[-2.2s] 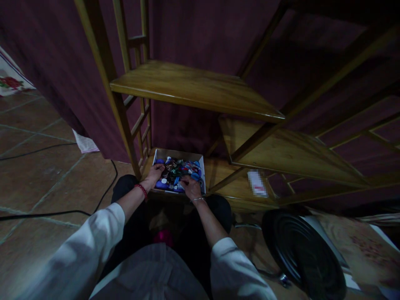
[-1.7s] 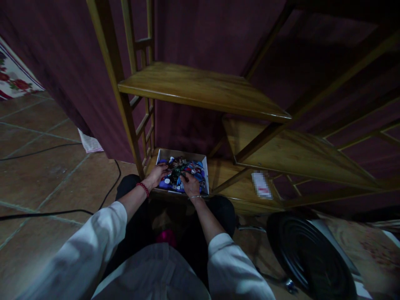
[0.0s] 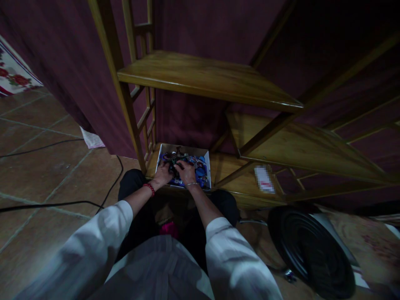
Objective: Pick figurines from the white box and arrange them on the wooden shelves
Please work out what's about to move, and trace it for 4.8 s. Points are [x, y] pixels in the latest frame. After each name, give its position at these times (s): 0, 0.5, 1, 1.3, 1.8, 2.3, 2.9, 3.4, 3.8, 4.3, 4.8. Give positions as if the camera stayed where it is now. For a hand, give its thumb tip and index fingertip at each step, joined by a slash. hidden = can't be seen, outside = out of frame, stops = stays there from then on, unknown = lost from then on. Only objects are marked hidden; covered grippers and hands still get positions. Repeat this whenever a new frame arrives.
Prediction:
right hand: [175, 165]/[175, 163] [168, 161]/[170, 160] [187, 171]/[183, 167] [194, 179]/[193, 175] [193, 179]/[192, 174] [192, 177]/[191, 172] [188, 178]/[185, 171] [187, 176]/[187, 168] [185, 177]/[184, 167] [188, 180]/[188, 176] [188, 180]/[188, 173]

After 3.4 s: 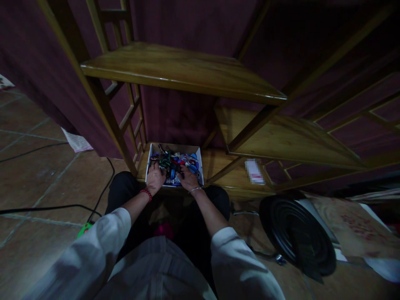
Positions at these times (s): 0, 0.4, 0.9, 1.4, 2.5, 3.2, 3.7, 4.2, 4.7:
right hand: [179, 174]/[179, 166] [177, 176]/[176, 166] [180, 179]/[180, 174] [181, 178]/[180, 171] [181, 179]/[178, 174] [188, 170]/[186, 166] [188, 169]/[186, 165] [177, 174]/[172, 165] [179, 175]/[175, 169]

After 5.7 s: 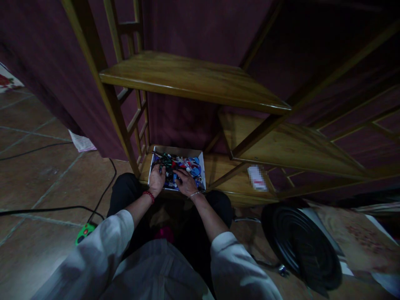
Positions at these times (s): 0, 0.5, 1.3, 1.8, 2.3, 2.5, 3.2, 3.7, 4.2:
left hand: [164, 167]/[163, 165] [162, 169]/[162, 166] [163, 168]/[162, 164] [163, 168]/[163, 164] [164, 169]/[163, 164] [164, 173]/[162, 163] [183, 173]/[185, 167] [179, 176]/[180, 169] [177, 177]/[181, 172]
right hand: [176, 180]/[173, 171] [176, 180]/[174, 171] [191, 173]/[190, 162] [192, 170]/[191, 161] [192, 168]/[188, 163] [192, 166]/[190, 160] [195, 167]/[191, 162] [194, 166]/[190, 163] [193, 168]/[188, 165]

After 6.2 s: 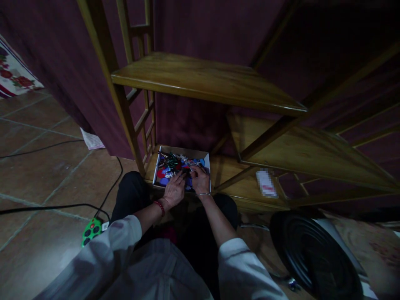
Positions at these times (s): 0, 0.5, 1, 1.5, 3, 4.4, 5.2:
left hand: [184, 186]/[189, 180] [182, 173]/[184, 170] [184, 174]/[183, 171] [186, 173]/[184, 173] [188, 172]/[188, 173] [190, 179]/[190, 176] [186, 178]/[186, 174]
right hand: [194, 172]/[190, 168] [189, 176]/[185, 172] [192, 178]/[188, 172] [200, 180]/[196, 175] [194, 173]/[191, 169] [192, 178]/[188, 175] [188, 178]/[186, 173]

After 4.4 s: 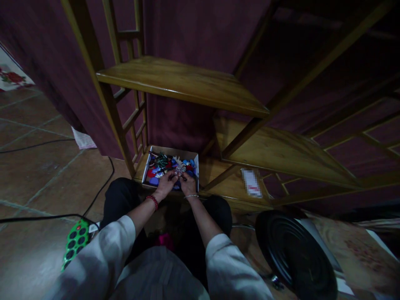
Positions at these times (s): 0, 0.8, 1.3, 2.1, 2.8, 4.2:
left hand: [178, 178]/[178, 175] [175, 177]/[175, 173] [175, 173]/[175, 170] [172, 179]/[171, 173] [172, 181]/[171, 176] [169, 184]/[169, 174]
right hand: [180, 177]/[177, 174] [177, 177]/[175, 173] [178, 175]/[175, 171] [178, 181]/[176, 176] [178, 184]/[176, 178] [183, 187]/[179, 181]

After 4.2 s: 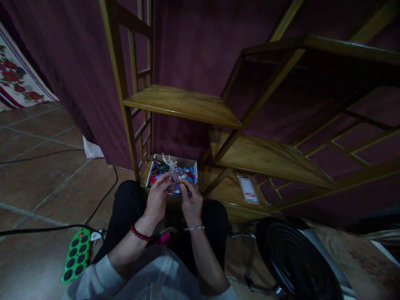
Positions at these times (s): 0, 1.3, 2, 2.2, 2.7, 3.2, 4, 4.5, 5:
clear crystal deer figurine: [174, 172] [182, 174] [178, 178] [178, 179] [184, 180] [186, 179] [198, 182] [210, 184] [226, 183]
left hand: [172, 182]/[172, 174] [177, 182]/[176, 175] [171, 186]/[170, 182] [170, 188]/[169, 184] [181, 194]/[180, 190] [185, 196]/[182, 189] [196, 201]/[193, 190] [208, 202]/[207, 191] [223, 200]/[222, 191]
right hand: [183, 185]/[180, 181] [187, 186]/[184, 183] [181, 191]/[182, 188] [179, 192]/[181, 189] [186, 194]/[187, 190] [189, 195]/[189, 190] [198, 201]/[198, 193] [210, 204]/[210, 196] [225, 204]/[225, 196]

